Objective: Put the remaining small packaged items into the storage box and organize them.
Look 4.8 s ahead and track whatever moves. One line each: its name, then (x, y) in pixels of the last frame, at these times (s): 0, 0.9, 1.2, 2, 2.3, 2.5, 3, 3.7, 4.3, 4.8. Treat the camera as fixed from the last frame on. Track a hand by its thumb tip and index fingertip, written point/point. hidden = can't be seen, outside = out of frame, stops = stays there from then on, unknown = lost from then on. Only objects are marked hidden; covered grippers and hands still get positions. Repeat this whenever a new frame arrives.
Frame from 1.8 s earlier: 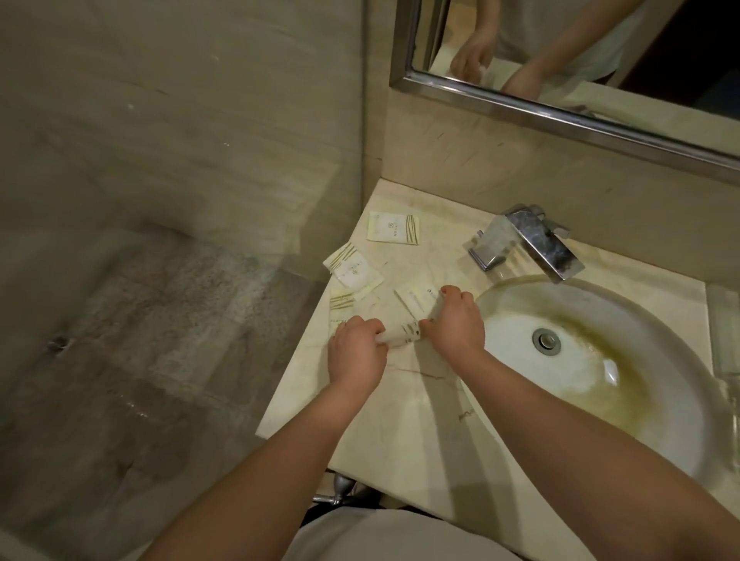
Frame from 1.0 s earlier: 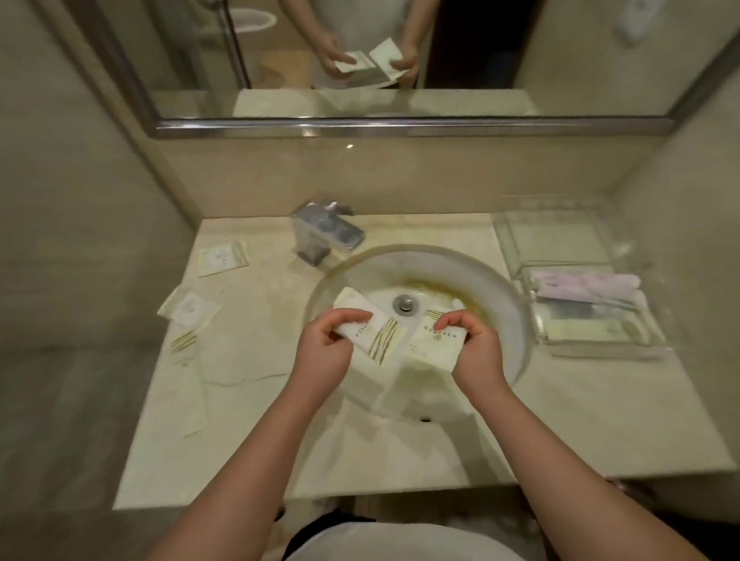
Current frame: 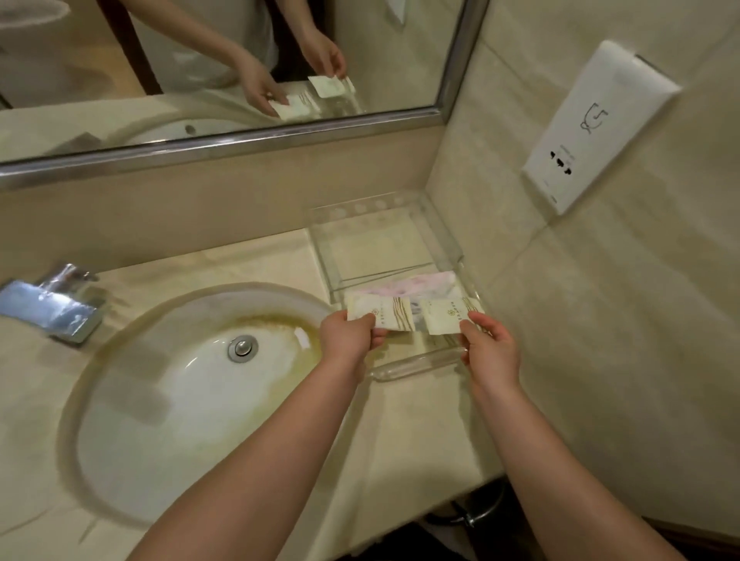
square cream striped sachet: (380, 312) (380, 292) (387, 292) (377, 292) stops
square cream striped sachet: (451, 315) (427, 285) stops
long narrow cream packet: outside outside outside outside outside outside outside outside (365, 362) (375, 343)
square white striped sachet: outside outside outside outside outside outside outside outside (459, 358) (469, 330)
square white striped sachet: outside outside outside outside outside outside outside (38, 387) (494, 342) (511, 318)
left hand: (369, 322)/(372, 317) (376, 295)/(351, 292) (378, 306)/(367, 286) (87, 456)/(80, 420) outside outside outside outside (369, 359)/(372, 355) (364, 333)/(378, 325)
right hand: (462, 324)/(467, 314) (445, 291)/(448, 286) (440, 293)/(442, 283) (196, 376)/(178, 351) outside outside outside (33, 411)/(39, 399) (486, 363)/(488, 348) (502, 337)/(504, 327)

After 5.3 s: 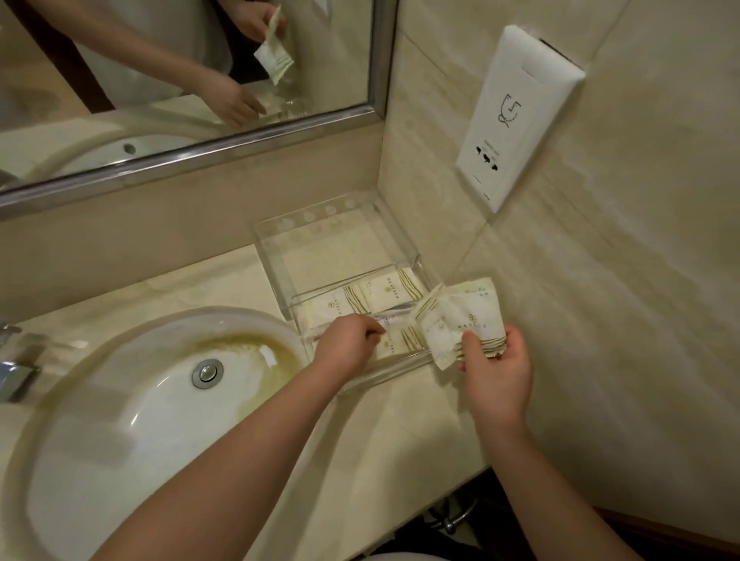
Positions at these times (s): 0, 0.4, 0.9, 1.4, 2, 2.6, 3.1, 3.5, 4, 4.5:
square white striped sachet: (437, 331) (412, 337) (363, 341) (339, 359) (347, 346) (344, 347) (346, 350) (354, 345) (343, 336) (343, 336)
square white striped sachet: (474, 317) (447, 310) (412, 310) (413, 328) (418, 328) (422, 333) (410, 331) (407, 333) (404, 323) (404, 323)
left hand: (375, 332)/(384, 330) (367, 319)/(378, 325) (342, 340)/(332, 344) (320, 367)/(325, 352) (323, 341)/(336, 343) (358, 366)/(352, 366) (352, 375)/(362, 375) (370, 377)/(354, 339) (311, 364)/(317, 368) (311, 364)/(318, 345)
right hand: (468, 332)/(475, 327) (443, 330)/(446, 319) (420, 325)/(411, 317) (421, 340)/(414, 339) (423, 341)/(414, 338) (431, 331)/(428, 335) (420, 322)/(435, 311) (405, 342)/(417, 316) (419, 350)/(452, 329) (429, 324)/(452, 316)

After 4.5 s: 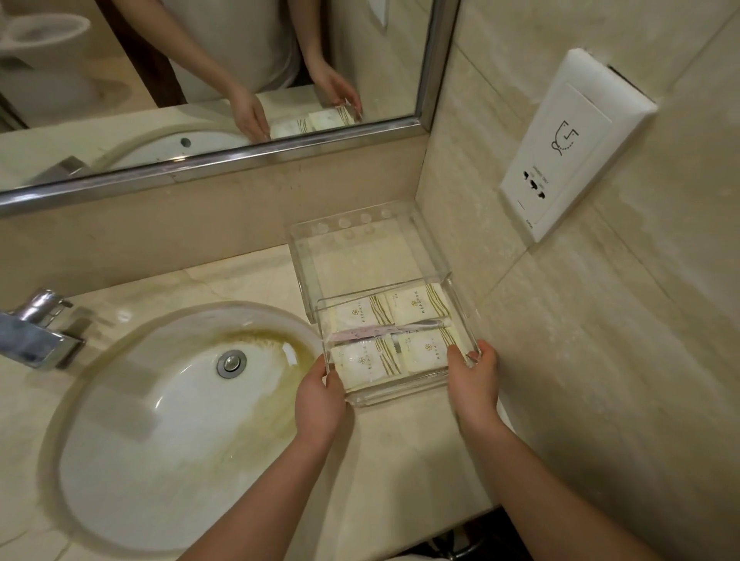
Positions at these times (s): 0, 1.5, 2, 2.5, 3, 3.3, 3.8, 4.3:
clear plastic storage box drawer: (397, 340) (392, 330) (387, 315) (386, 305) (379, 292) (375, 284) (367, 262) (365, 257)
left hand: (329, 371)/(339, 352) (326, 368)/(326, 345) (332, 318)/(316, 327) (334, 305)/(307, 313) (343, 327)/(300, 320) (351, 317)/(304, 308) (340, 311)/(314, 302) (334, 313)/(308, 300)
right hand: (454, 346)/(479, 339) (444, 365)/(462, 351) (434, 346)/(449, 337) (430, 334)/(444, 327) (421, 322)/(434, 317) (417, 305)/(430, 307) (398, 295)/(420, 288) (398, 293)/(409, 287)

